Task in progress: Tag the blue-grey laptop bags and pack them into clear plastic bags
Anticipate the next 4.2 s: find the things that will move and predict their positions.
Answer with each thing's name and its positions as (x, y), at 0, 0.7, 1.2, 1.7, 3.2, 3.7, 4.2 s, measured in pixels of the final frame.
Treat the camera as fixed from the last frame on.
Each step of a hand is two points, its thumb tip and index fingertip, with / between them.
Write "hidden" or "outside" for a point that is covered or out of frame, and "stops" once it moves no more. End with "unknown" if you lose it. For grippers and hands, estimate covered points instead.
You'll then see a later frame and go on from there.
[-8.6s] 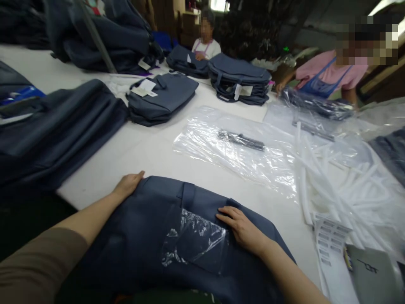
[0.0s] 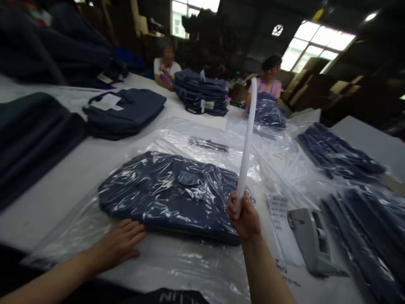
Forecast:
blue-grey laptop bag: (174, 196) (174, 196) (174, 196) (173, 208) (163, 195) (170, 196) (177, 196)
clear plastic bag: (161, 215) (173, 230) (175, 235) (161, 234) (159, 212) (162, 213) (166, 219)
white foam strip: (247, 145) outside (35, 285) (57, 260) hidden hidden hidden
left hand: (138, 247)/(141, 243) (110, 228)/(110, 231) outside (107, 211)/(108, 216) unknown
right hand: (241, 196)/(235, 188) (189, 273)/(181, 264) unknown

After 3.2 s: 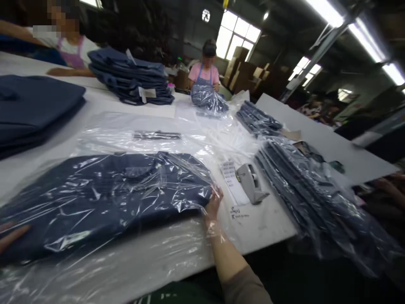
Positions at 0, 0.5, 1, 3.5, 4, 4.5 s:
blue-grey laptop bag: (111, 201) (120, 199) (132, 195) (182, 179) (124, 197) (126, 210)
clear plastic bag: (111, 220) (114, 219) (118, 222) (183, 183) (120, 213) (122, 215)
right hand: (204, 196)/(207, 187) (191, 216)/(188, 200) (175, 222)/(166, 212) (217, 195)/(216, 197) (217, 196)/(218, 199) (225, 202)/(223, 210)

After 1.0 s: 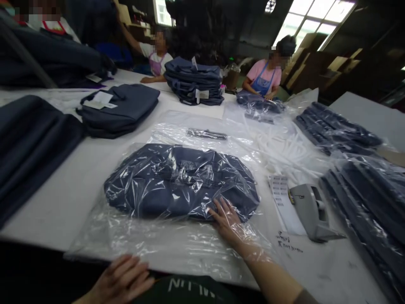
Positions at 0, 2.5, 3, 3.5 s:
blue-grey laptop bag: (182, 183) (227, 182) (174, 182) (177, 194)
clear plastic bag: (174, 203) (228, 186) (170, 194) (175, 198)
right hand: (214, 221)/(208, 208) (266, 211)/(263, 212) (264, 212)/(263, 216) (272, 222)/(268, 230)

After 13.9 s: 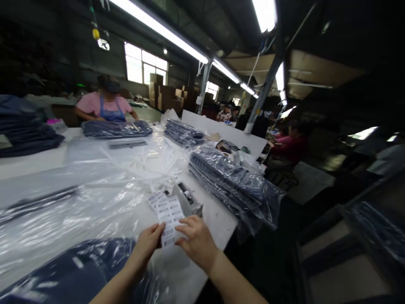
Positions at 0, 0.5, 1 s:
sheet of barcode stickers: (171, 221) (164, 224) (156, 226)

